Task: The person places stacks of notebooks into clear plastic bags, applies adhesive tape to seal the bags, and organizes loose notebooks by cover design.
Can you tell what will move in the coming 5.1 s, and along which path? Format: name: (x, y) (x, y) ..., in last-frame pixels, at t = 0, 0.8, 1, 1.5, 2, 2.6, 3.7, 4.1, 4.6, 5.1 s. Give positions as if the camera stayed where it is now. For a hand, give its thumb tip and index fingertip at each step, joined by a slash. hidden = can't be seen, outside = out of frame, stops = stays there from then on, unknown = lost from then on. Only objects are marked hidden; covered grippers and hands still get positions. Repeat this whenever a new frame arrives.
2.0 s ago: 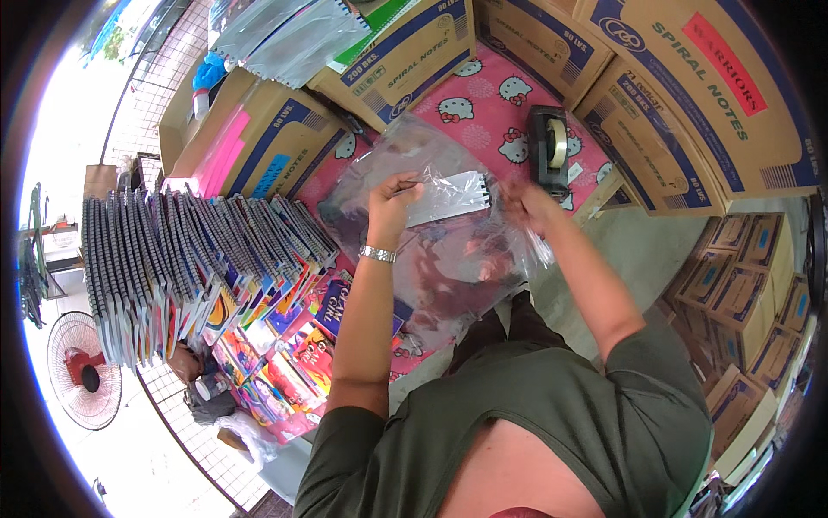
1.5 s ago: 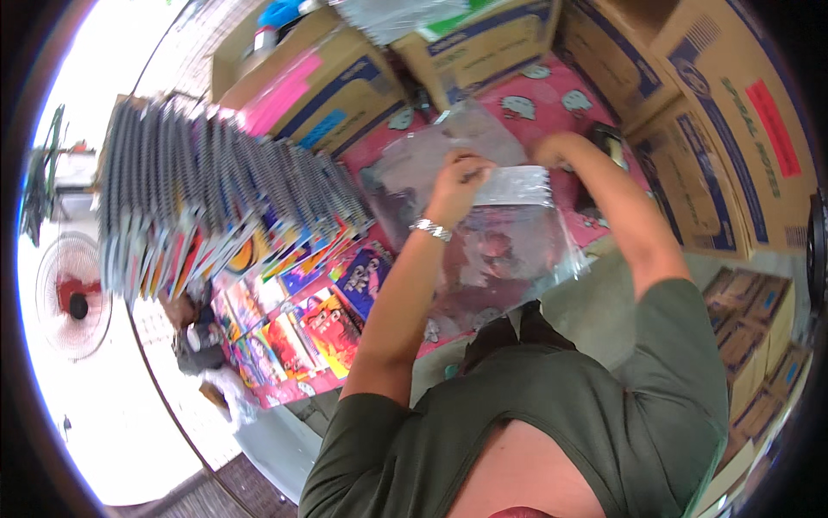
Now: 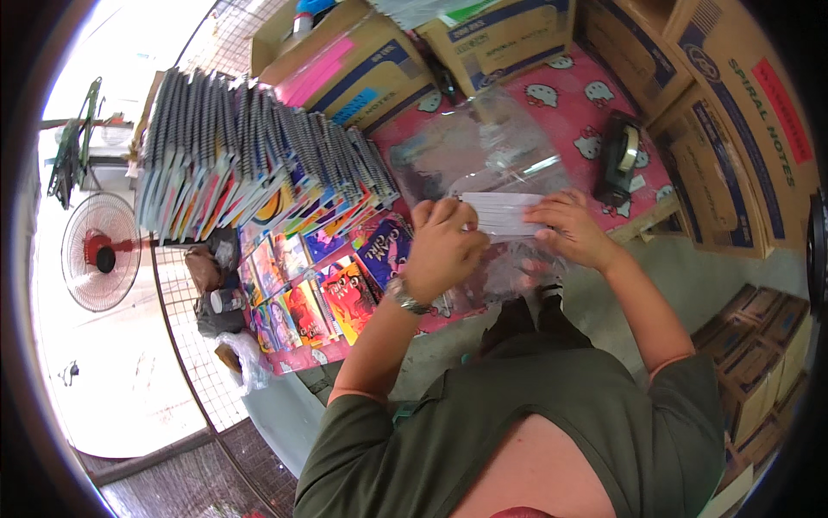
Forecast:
plastic-wrapped pack of spiral notebooks: (499, 214) (511, 204) (503, 206) (499, 205) (506, 210) (505, 208) (511, 209) stops
left hand: (481, 250)/(484, 224) (537, 269)/(524, 211) (529, 259)/(525, 209) (524, 251)/(519, 212) (492, 261)/(491, 195) (484, 239)/(492, 206) (493, 202)/(491, 188) (493, 194)/(493, 189) (498, 192)/(498, 184) (498, 195)/(497, 183)
right hand: (537, 239)/(533, 220) (626, 185)/(628, 185) (622, 196)/(619, 197) (504, 195)/(521, 192) (507, 200)/(507, 171) (512, 240)/(500, 205) (626, 194)/(626, 192) (521, 159)/(534, 167) (507, 175)/(515, 181) (521, 186)/(531, 175)

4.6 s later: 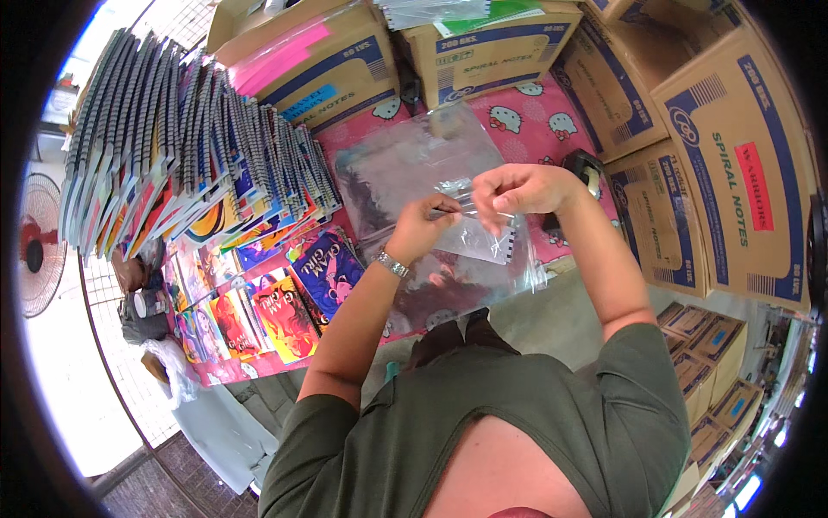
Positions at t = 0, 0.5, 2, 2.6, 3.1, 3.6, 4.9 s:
plastic-wrapped pack of spiral notebooks: (474, 237) (470, 238) outside outside hidden hidden hidden
stack of blue Glam Girl spiral notebooks: (329, 271) (329, 271) (329, 271) (345, 276) (343, 279) (331, 283) (421, 264)
left hand: (458, 218)/(458, 209) (456, 221)/(457, 207) (307, 254)/(330, 220) (327, 294)/(315, 296) (328, 291)/(305, 293) (308, 303)/(308, 296) (408, 275)/(387, 242)
right hand: (480, 209)/(485, 214) (481, 213)/(492, 203) outside (451, 12)/(452, 11) (332, 257)/(346, 262) (327, 276)/(349, 250) (447, 270)/(450, 215)

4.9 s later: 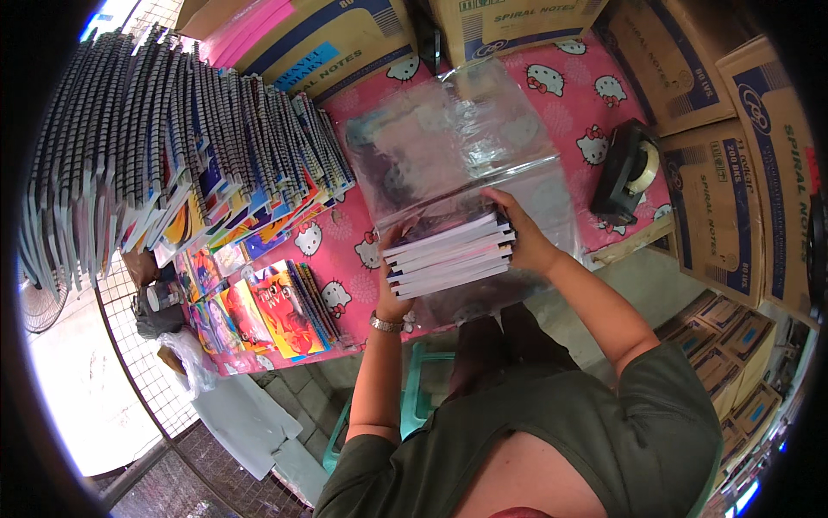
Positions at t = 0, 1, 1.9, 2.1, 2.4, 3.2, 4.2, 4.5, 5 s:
stack of blue Glam Girl spiral notebooks: (449, 253) (459, 200) (460, 184) (460, 184) (460, 184) (463, 185) (459, 187) (447, 191) (450, 185)
clear plastic wrapping bag: (485, 233) (485, 233) (479, 232) (478, 230) (477, 228) (466, 199) (455, 175) stops
left hand: (433, 267)/(407, 227) (422, 236)/(412, 195) (457, 278)/(454, 263) (459, 279)/(454, 259) (431, 298)/(434, 279) (483, 258)/(470, 219) (463, 228)/(457, 196) (407, 180)/(410, 153) (412, 115)/(412, 109)
right hand: (480, 260)/(483, 194) (477, 205)/(510, 169) (512, 264)/(519, 233) (532, 272)/(528, 247) (542, 254)/(540, 235) (507, 119)/(503, 131) (466, 147)/(458, 136) (472, 180)/(461, 167) (469, 184)/(464, 178)

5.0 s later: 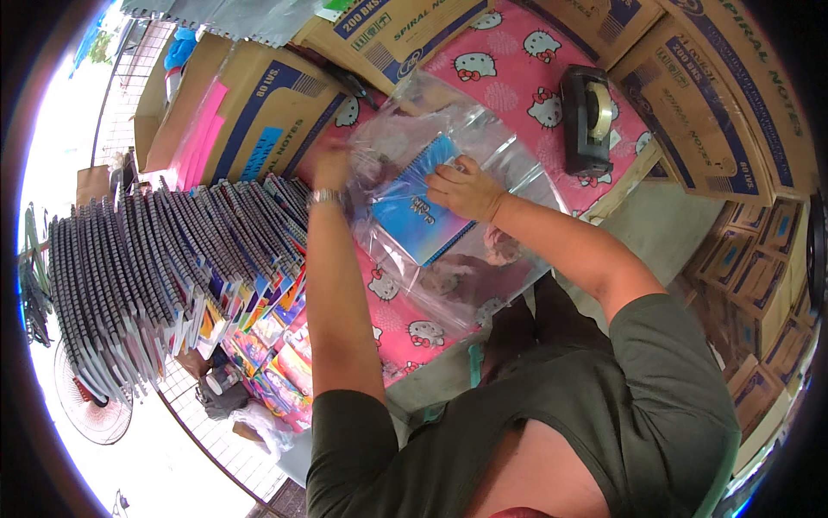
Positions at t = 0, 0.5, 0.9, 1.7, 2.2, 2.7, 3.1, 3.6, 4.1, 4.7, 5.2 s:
stack of blue Glam Girl spiral notebooks: (427, 202) (427, 200) (439, 195) (435, 191) (436, 194) (434, 195) (438, 198) (448, 210) (456, 231) stops
clear plastic wrapping bag: (427, 197) (429, 194) (437, 190) (436, 187) (437, 190) (434, 192) (438, 198) (449, 210) (457, 233) (464, 222) (459, 224)
left hand: (372, 153)/(370, 147) (413, 232)/(396, 201) (420, 203)/(406, 185) (442, 211)/(416, 193) (466, 237)/(425, 199) (466, 241)/(436, 205) (391, 174)/(383, 183) (355, 257)/(388, 204) (436, 296)/(426, 278) (501, 292)/(470, 236) (510, 280)/(489, 232)
right hand: (442, 195)/(436, 191) (437, 194)/(434, 191) (493, 181)/(488, 159) (602, 160)/(600, 161) (444, 194)/(449, 191) (450, 190)/(449, 169) (451, 259)/(421, 221) (480, 219)/(490, 158) (500, 292)/(479, 240) (596, 155)/(597, 153) (559, 179)/(557, 179)

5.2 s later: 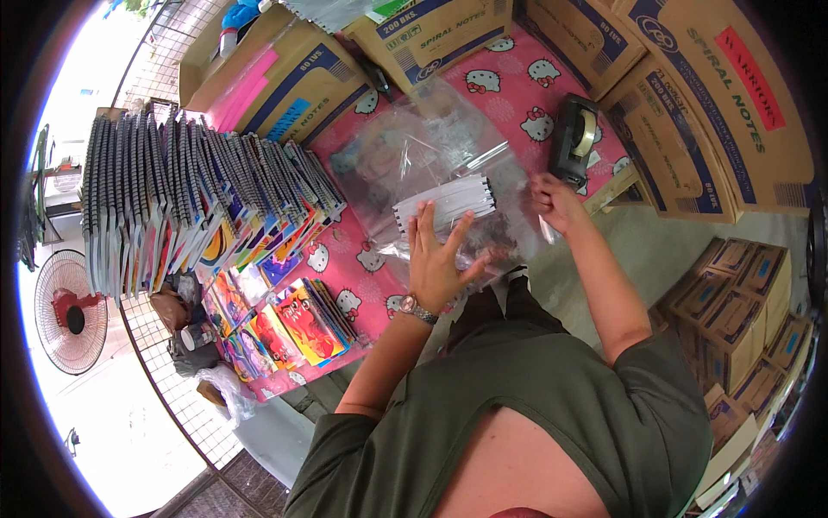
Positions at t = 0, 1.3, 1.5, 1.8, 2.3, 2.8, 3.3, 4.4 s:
stack of blue Glam Girl spiral notebooks: (444, 207) (440, 219) (440, 207) (445, 202) (447, 202) (448, 202) (451, 198) (443, 225)
clear plastic wrapping bag: (444, 203) (440, 219) (440, 207) (445, 202) (447, 202) (448, 202) (451, 198) (443, 225)
left hand: (482, 258)/(468, 212) (430, 235)/(427, 211) (432, 232)/(425, 214) (424, 221)/(416, 204) (418, 202)/(417, 198) (419, 195)/(415, 186) (386, 232)/(392, 229) (416, 236)/(403, 223)
right hand: (536, 183)/(534, 183) (453, 220)/(424, 175) (445, 221)/(422, 183) (501, 161)/(505, 140) (563, 208)/(561, 210) (434, 178)/(453, 163) (416, 241)/(375, 203) (481, 193)/(478, 191)

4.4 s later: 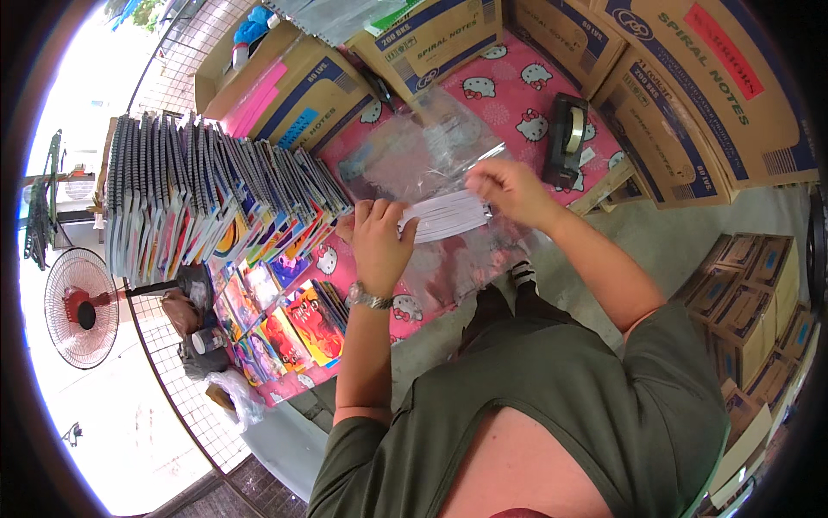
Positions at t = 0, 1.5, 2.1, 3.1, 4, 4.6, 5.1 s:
stack of blue Glam Girl spiral notebooks: (442, 216) (446, 217) (442, 213) (445, 215) (447, 211) (450, 211) (460, 211)
clear plastic wrapping bag: (442, 216) (446, 215) (442, 209) (445, 215) (447, 211) (450, 211) (460, 211)
left hand: (417, 228)/(405, 216) (454, 250)/(441, 218) (480, 260)/(459, 218) (447, 247)/(446, 222) (429, 221)/(418, 217) (429, 207)/(429, 202) (438, 200)/(430, 181)
right hand: (475, 184)/(475, 184) (450, 258)/(448, 230) (572, 168)/(573, 172) (443, 195)/(443, 182) (494, 175)/(494, 157) (539, 193)/(540, 195) (473, 198)/(484, 183)

